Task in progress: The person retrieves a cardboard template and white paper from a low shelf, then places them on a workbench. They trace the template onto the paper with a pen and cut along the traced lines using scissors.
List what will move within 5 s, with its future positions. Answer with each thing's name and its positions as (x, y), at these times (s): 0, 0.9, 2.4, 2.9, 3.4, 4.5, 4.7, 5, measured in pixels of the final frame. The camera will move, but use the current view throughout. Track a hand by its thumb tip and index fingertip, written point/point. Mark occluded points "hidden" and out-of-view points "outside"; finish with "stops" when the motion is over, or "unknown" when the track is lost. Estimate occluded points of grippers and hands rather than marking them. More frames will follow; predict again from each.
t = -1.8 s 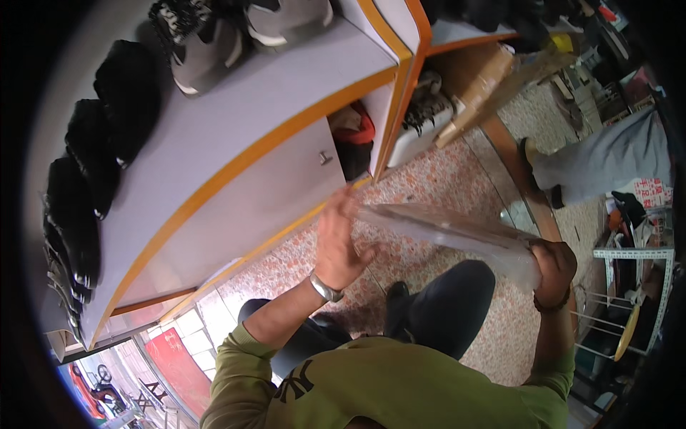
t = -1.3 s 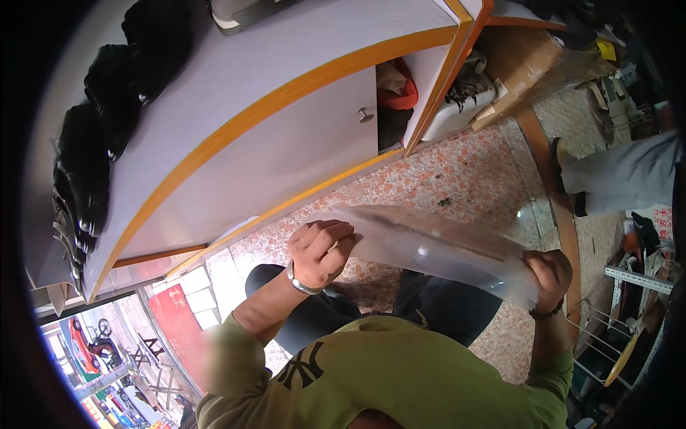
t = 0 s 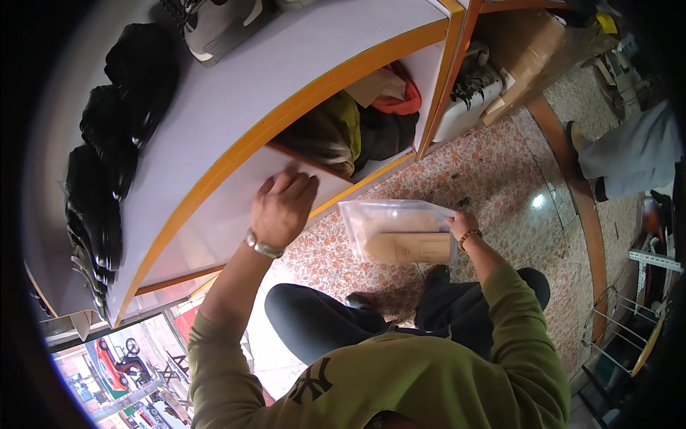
clear plastic document folder: (399, 231) (406, 240) (404, 260) (404, 257) (431, 273) hidden hidden hidden
white sliding cabinet door: (227, 220) (191, 260) (223, 242) (335, 139) (329, 172) hidden hidden hidden
rounded rectangular cardboard template: (422, 248) hidden (423, 236) (422, 233) (466, 262) hidden hidden hidden
left hand: (311, 194)/(315, 179) (352, 131)/(351, 127) (236, 233)/(234, 213) (417, 137)/(425, 121) (410, 330)/(433, 290) unknown
right hand: (444, 218)/(449, 218) (443, 238)/(445, 226) (440, 245)/(459, 239) (446, 250)/(449, 250) (473, 294)/(471, 297) unknown

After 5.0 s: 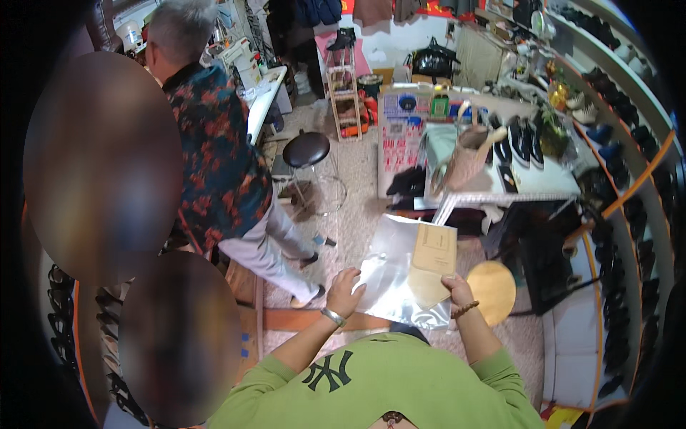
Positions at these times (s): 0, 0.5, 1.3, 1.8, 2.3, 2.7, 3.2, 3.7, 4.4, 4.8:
clear plastic document folder: (405, 270) (376, 173) (327, 95) (281, 108) (219, 151) (219, 151) (219, 151) (216, 147) (217, 161) (219, 153)
rounded rectangular cardboard template: (434, 249) (391, 143) (328, 74) (275, 91) (213, 138) stops
black round stool: (307, 149) (307, 149) (303, 162) (331, 175) (331, 175) (331, 175) hidden hidden hidden hidden
left hand: (364, 288)/(358, 272) (343, 210)/(338, 214) (314, 129)/(310, 131) (272, 152)/(262, 153) (240, 158)/(227, 161) (241, 155)/(227, 159) (236, 151)/(224, 156) (216, 149)/(210, 151) (209, 158)/(207, 163) (209, 147)/(211, 151)
right hand: (441, 278)/(437, 269) (400, 169)/(399, 163) (343, 90)/(340, 87) (292, 94)/(287, 95) (246, 126)/(244, 121) (252, 125)/(247, 118) (253, 124)/(248, 117) (248, 123)/(242, 118) (231, 133)/(229, 135) (225, 130)/(222, 129)

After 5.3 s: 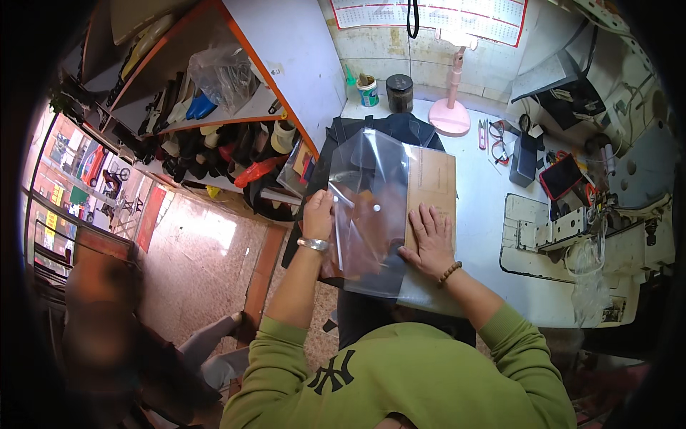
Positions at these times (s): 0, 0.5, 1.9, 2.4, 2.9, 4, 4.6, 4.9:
clear plastic document folder: (388, 214) (396, 222) (405, 213) (425, 201) (415, 221) (435, 215) (495, 187) (502, 187)
rounded rectangular cardboard template: (432, 188) (432, 188) (433, 172) (457, 155) (449, 186) (445, 174) (344, 231) (347, 227)
left hand: (330, 192)/(333, 205) (378, 203)/(370, 194) (398, 173)/(394, 179) (425, 189)/(423, 187) (440, 216)/(425, 173) (404, 185)/(413, 179) (302, 235)/(302, 227) (308, 227)/(309, 218)
right hand: (400, 250)/(413, 211) (454, 221)/(463, 208) (452, 225)/(460, 190) (481, 218)/(491, 180) (464, 232)/(467, 214) (490, 227)/(492, 208) (502, 223)/(527, 202) (409, 240)/(413, 213)

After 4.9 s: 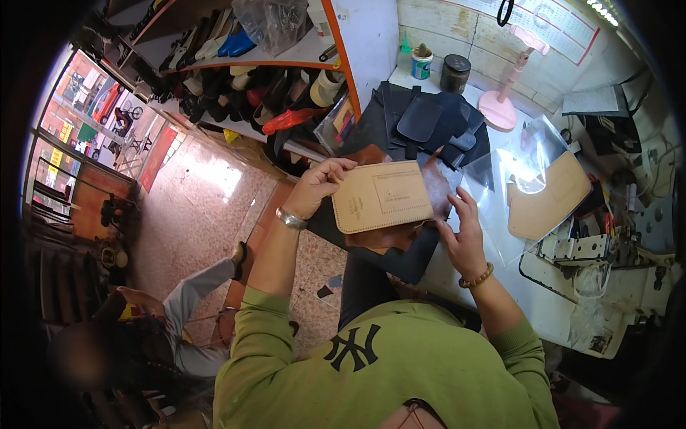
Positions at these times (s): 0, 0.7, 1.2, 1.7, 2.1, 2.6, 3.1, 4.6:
clear plastic document folder: (531, 191) (531, 191) (531, 191) (531, 191) (531, 191) (531, 191) (531, 191) (444, 181)
rounded rectangular cardboard template: (382, 196) (385, 210) (383, 208) (389, 206) (388, 201) (386, 201) (454, 196) (491, 260)
left hand: (339, 189)/(342, 179) (346, 201)/(339, 186) (346, 202)/(348, 192) (353, 207)/(355, 194) (351, 205)/(354, 191) (355, 213)/(346, 187) (402, 214)/(398, 178) (385, 160)/(371, 124)
right hand: (442, 223)/(452, 196) (424, 219)/(426, 195) (420, 215)/(420, 190) (433, 237)/(435, 225) (420, 247)/(422, 233) (434, 225)/(441, 214) (482, 201)/(487, 194) (514, 257)/(511, 252)

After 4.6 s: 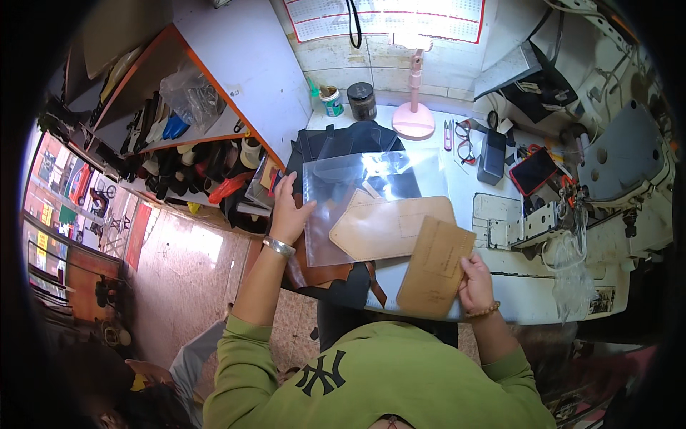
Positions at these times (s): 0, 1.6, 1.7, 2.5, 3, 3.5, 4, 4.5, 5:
clear plastic document folder: (375, 206) (380, 155) stops
rounded rectangular cardboard template: (435, 267) hidden hidden hidden (433, 215) (433, 215) (433, 215) (433, 215) (435, 230)
large white paper sheet: hidden (352, 230) (352, 230) (307, 244) (204, 312) (204, 192) (371, 200) (346, 196) (351, 207)
left hand: (312, 203)/(293, 174) (358, 250)/(350, 250) (355, 246)/(346, 249) (303, 263)/(303, 262) (176, 341)/(176, 335) (121, 324)/(128, 305) (285, 211)/(291, 206) (265, 206)/(268, 201) (296, 242)/(287, 224)
right hand: (464, 257)/(459, 252) (297, 290)/(275, 268) (298, 290)/(276, 269) (295, 287)/(275, 268) (283, 287)/(263, 266) (327, 314)/(308, 269) (463, 260)/(453, 240) (445, 223)/(458, 201) (438, 216)/(454, 182)

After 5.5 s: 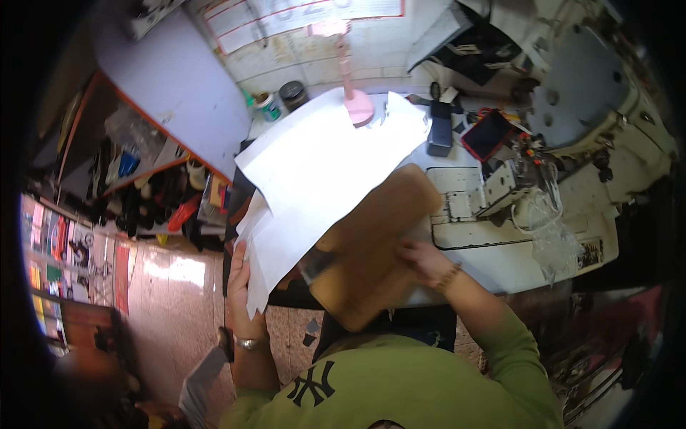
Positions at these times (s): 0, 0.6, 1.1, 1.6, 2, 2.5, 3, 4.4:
rounded rectangular cardboard template: (375, 247) (467, 298) (398, 251) stops
large white paper sheet: (316, 182) (365, 222) (355, 224) (369, 213) stops
left hand: (245, 259)/(244, 239) (300, 262)/(301, 241) (298, 256)/(304, 233) (388, 287)/(395, 254) (396, 290)/(397, 260) (396, 293)/(397, 265) (395, 297)/(395, 271) (400, 287)/(400, 261)
right hand: (397, 241)/(390, 238) (500, 276)/(496, 276) (434, 244)/(439, 237) (425, 250)/(437, 242) (536, 222)/(535, 220) (494, 110)/(494, 107) (486, 58)/(488, 60) (528, 57)/(524, 59)

